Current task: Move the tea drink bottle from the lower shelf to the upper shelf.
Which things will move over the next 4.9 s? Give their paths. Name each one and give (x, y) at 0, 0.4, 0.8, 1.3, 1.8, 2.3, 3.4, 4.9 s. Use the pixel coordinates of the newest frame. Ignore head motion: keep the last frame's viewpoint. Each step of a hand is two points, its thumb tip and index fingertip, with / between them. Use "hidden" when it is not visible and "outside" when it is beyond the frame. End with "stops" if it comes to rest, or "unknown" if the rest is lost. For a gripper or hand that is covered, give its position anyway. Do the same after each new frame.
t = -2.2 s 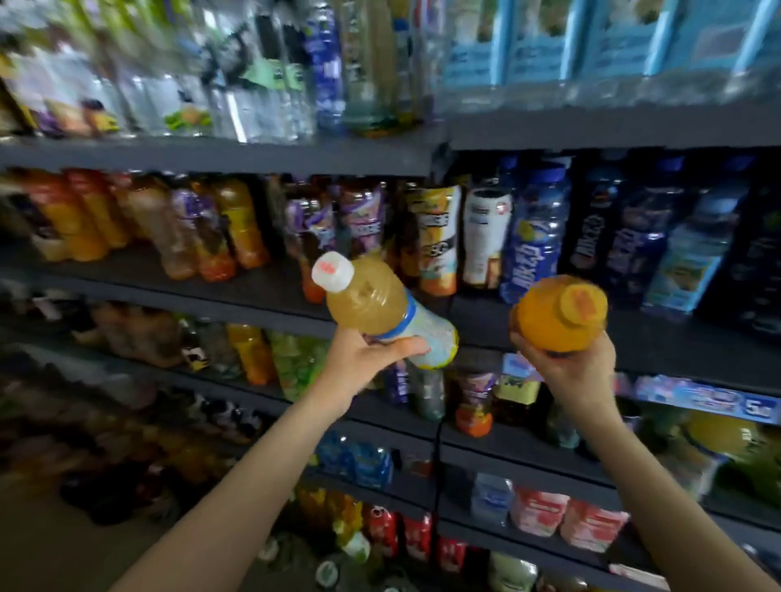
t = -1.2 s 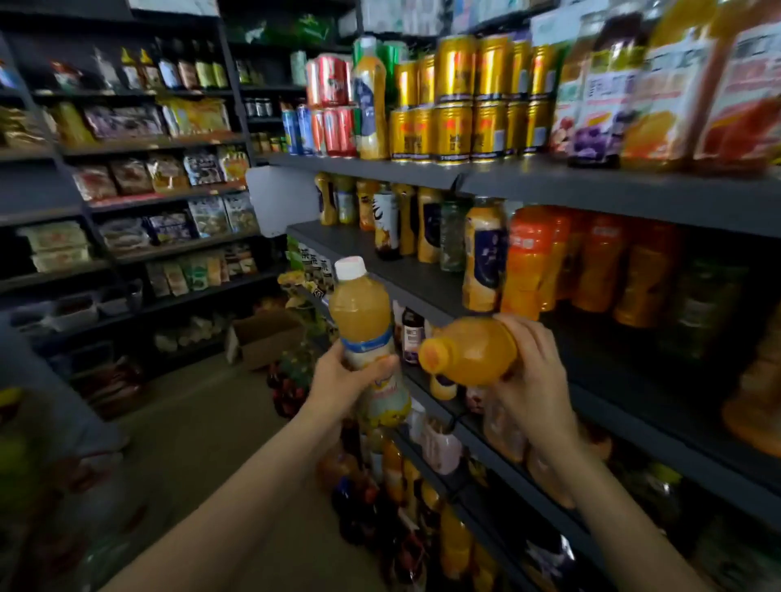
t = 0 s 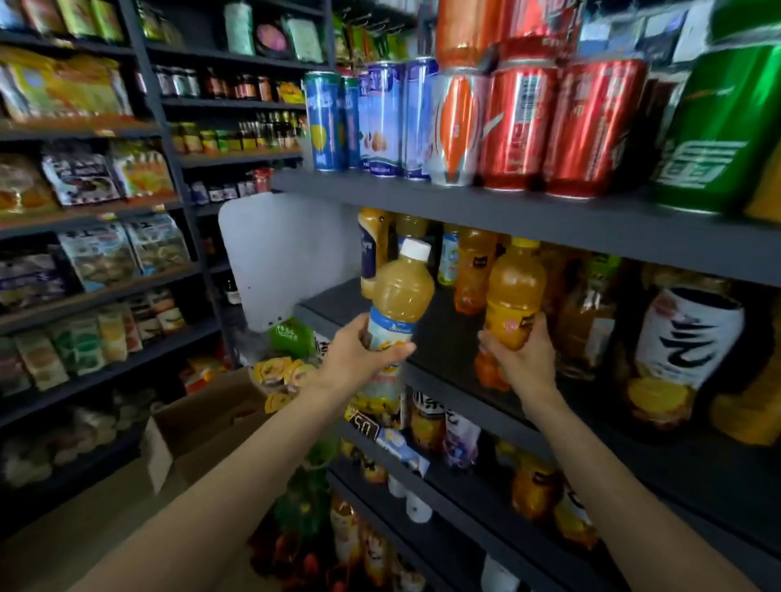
pale yellow drink bottle with white cap: (393, 323) (443, 279) (404, 269) (389, 265) (386, 260) (383, 246) (444, 279) hidden
orange juice bottle with yellow cap: (510, 311) (515, 312) (505, 285) stops
milk tea bottle with navy label: (372, 250) (372, 250) (372, 250) (372, 250) (368, 251) (333, 252) outside outside
left hand: (412, 347)/(396, 326) (463, 296)/(453, 278) (427, 292)/(421, 270) (380, 309)/(378, 288) (375, 290)/(359, 272) (340, 294)/(326, 274) outside outside
right hand: (479, 332)/(509, 307) (480, 333)/(515, 315) (473, 296)/(525, 295) (394, 311)/(427, 298) (395, 308)/(417, 293) (370, 293)/(383, 282) outside outside

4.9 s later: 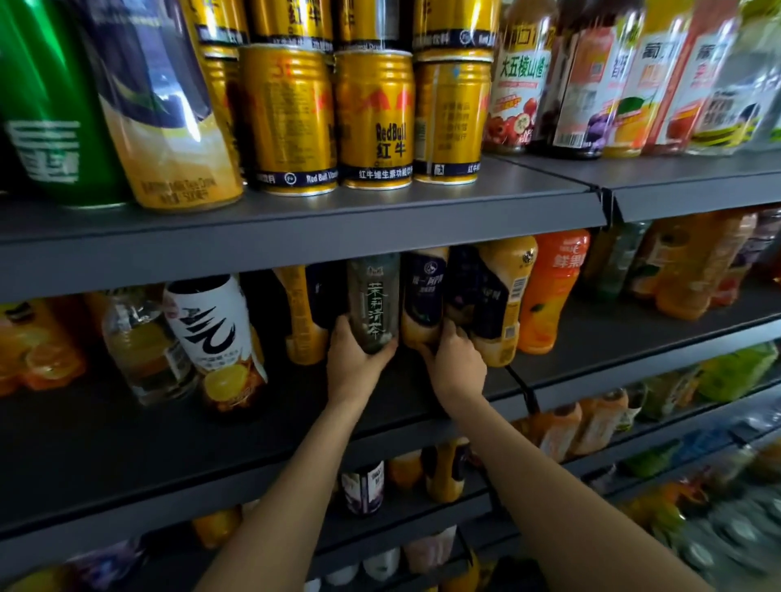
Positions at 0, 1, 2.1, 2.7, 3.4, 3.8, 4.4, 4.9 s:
green jasmine tea bottle: (373, 299) outside (657, 266) (648, 267) stops
peach-colored tea bottle: (704, 262) (704, 262) (730, 269) (758, 248) outside stops
100% citrus juice bottle with white cap: hidden (678, 246) (678, 246) (663, 251) outside (748, 49) (693, 61) (703, 91)
left hand: (397, 337)/(361, 313) (745, 438)/(702, 390) (678, 297)/(668, 283) (675, 267)/(646, 256) outside (764, 100)/(717, 71) (688, 138)/(661, 81) (763, 246)/(757, 207)
right hand: (424, 338)/(446, 320) outside (715, 308)/(721, 279) (744, 278)/(760, 262) outside (755, 99)/(740, 95) (682, 143)/(667, 123) outside

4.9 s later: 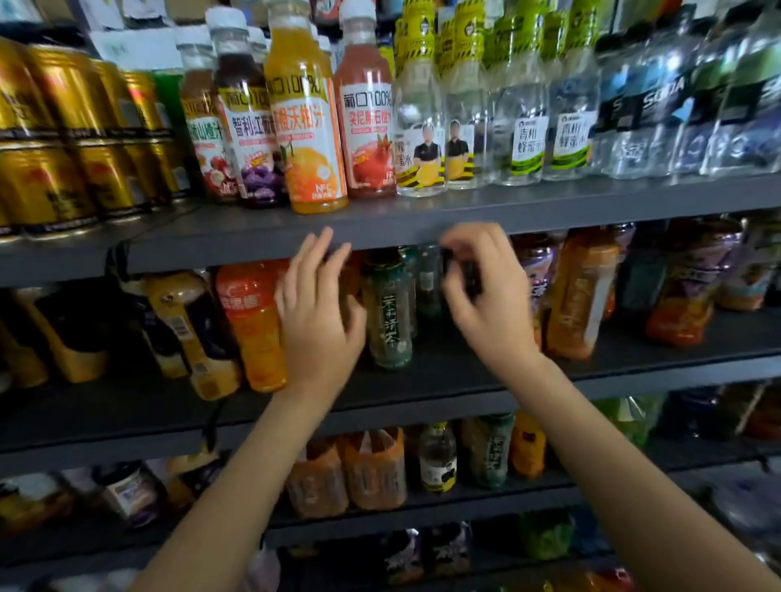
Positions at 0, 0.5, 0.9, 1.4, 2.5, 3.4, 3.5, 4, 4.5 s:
peach-colored tea bottle: (581, 295) (579, 292) (573, 301) (600, 286) (584, 289) (554, 293) (534, 293) (523, 283) (559, 282)
iced tea bottle with purple label: (537, 275) (537, 275) (536, 290) (539, 291) (468, 271) stops
clear soda water bottle with black cap: hidden (500, 280) (500, 280) (500, 280) (489, 278) (464, 329) stops
left hand: (346, 294)/(348, 253) (487, 349)/(470, 318) (525, 331)/(495, 311) (534, 331)/(496, 307) (510, 303)/(465, 285) (483, 360)/(455, 334) stops
right hand: (454, 266)/(445, 242) (561, 333)/(588, 317) (566, 351)/(575, 325) (581, 328)/(609, 310) (567, 326)/(589, 308) (547, 339)/(564, 318) (526, 336)/(543, 317) (512, 321)/(536, 311) (546, 320)/(568, 313)

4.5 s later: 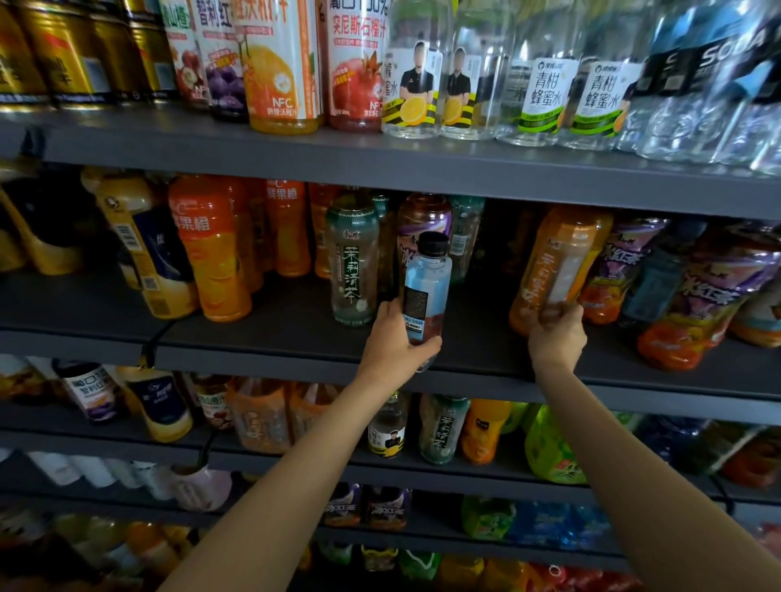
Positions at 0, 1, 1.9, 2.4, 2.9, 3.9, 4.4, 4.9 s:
peach-colored tea bottle: (553, 271) (524, 252) stops
clear soda water bottle with black cap: (427, 297) (442, 292) (444, 298) (490, 476) (490, 476) (490, 476) outside outside
left hand: (439, 334)/(420, 299) (455, 331)/(430, 296) (402, 314)/(401, 281) (478, 367)/(470, 331) (450, 423)/(456, 382) outside outside outside
right hand: (528, 309)/(556, 307) (504, 282)/(530, 280) (425, 316)/(457, 279) (480, 345)/(493, 306) (512, 383)/(519, 359) outside outside outside

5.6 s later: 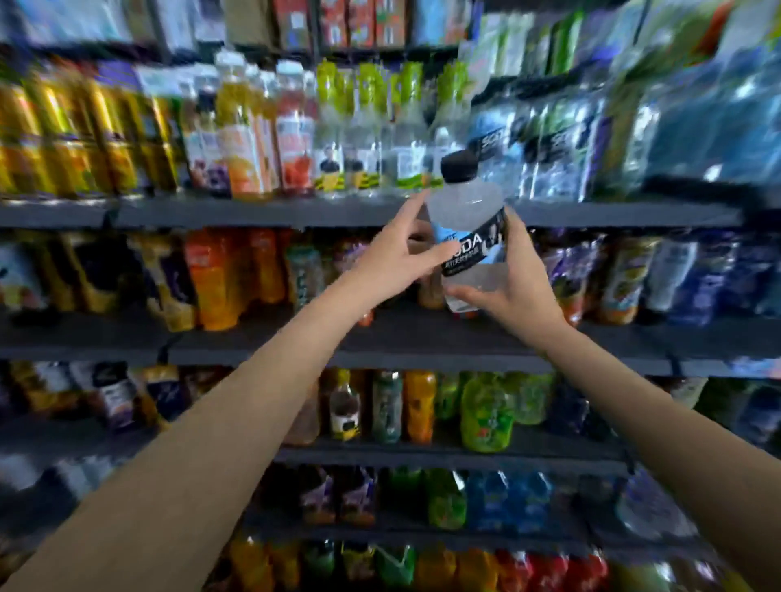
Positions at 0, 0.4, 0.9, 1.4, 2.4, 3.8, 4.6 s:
clear soda water bottle with black cap: (467, 234) (528, 125) (501, 138) (503, 149) stops
iced tea bottle with purple label: (565, 278) (565, 278) (565, 278) (565, 278) (565, 278) (472, 280) (482, 271)
water bottle with light blue label: hidden hidden hidden hidden hidden (532, 274) (575, 307)
left hand: (455, 244)/(443, 195) (516, 154)/(503, 121) (492, 162)/(479, 122) (509, 187)/(491, 111) (470, 312)/(477, 277) (486, 317)/(451, 296) (495, 324)/(488, 299)
right hand: (443, 283)/(493, 201) (512, 164)/(573, 92) (484, 171)/(540, 118) (527, 167)/(558, 121) (549, 303)/(574, 277) (516, 295)/(550, 284) (557, 334)/(583, 318)

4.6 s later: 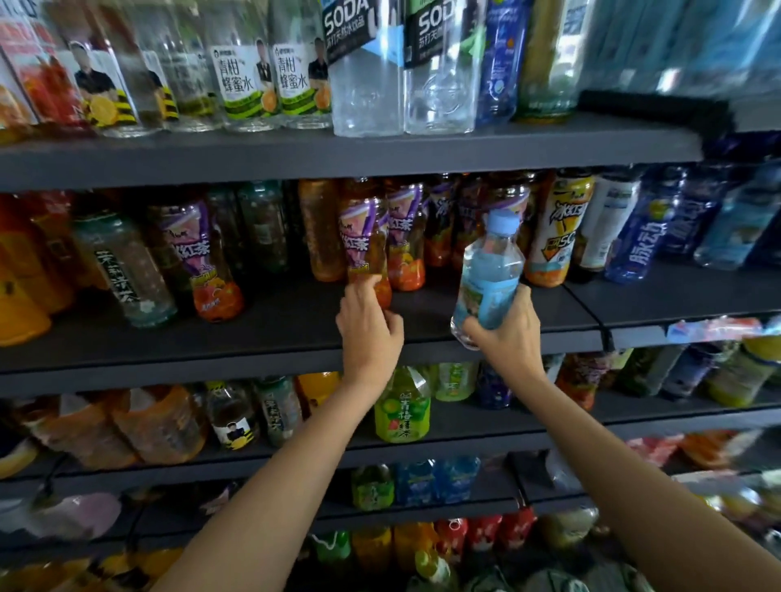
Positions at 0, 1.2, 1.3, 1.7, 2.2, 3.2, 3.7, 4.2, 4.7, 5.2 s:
iced tea bottle with purple label: (364, 242) (393, 251) (393, 251) (393, 251) (393, 251) hidden hidden hidden hidden hidden
water bottle with light blue label: (488, 281) outside outside stops
water bottle with light blue label: (737, 223) (737, 223) (737, 223) (737, 223) (733, 215) outside outside outside outside outside
left hand: (388, 311)/(377, 277) outside outside outside outside outside outside outside outside outside
right hand: (464, 318)/(498, 294) outside outside outside (721, 222)/(759, 219) outside outside outside outside outside

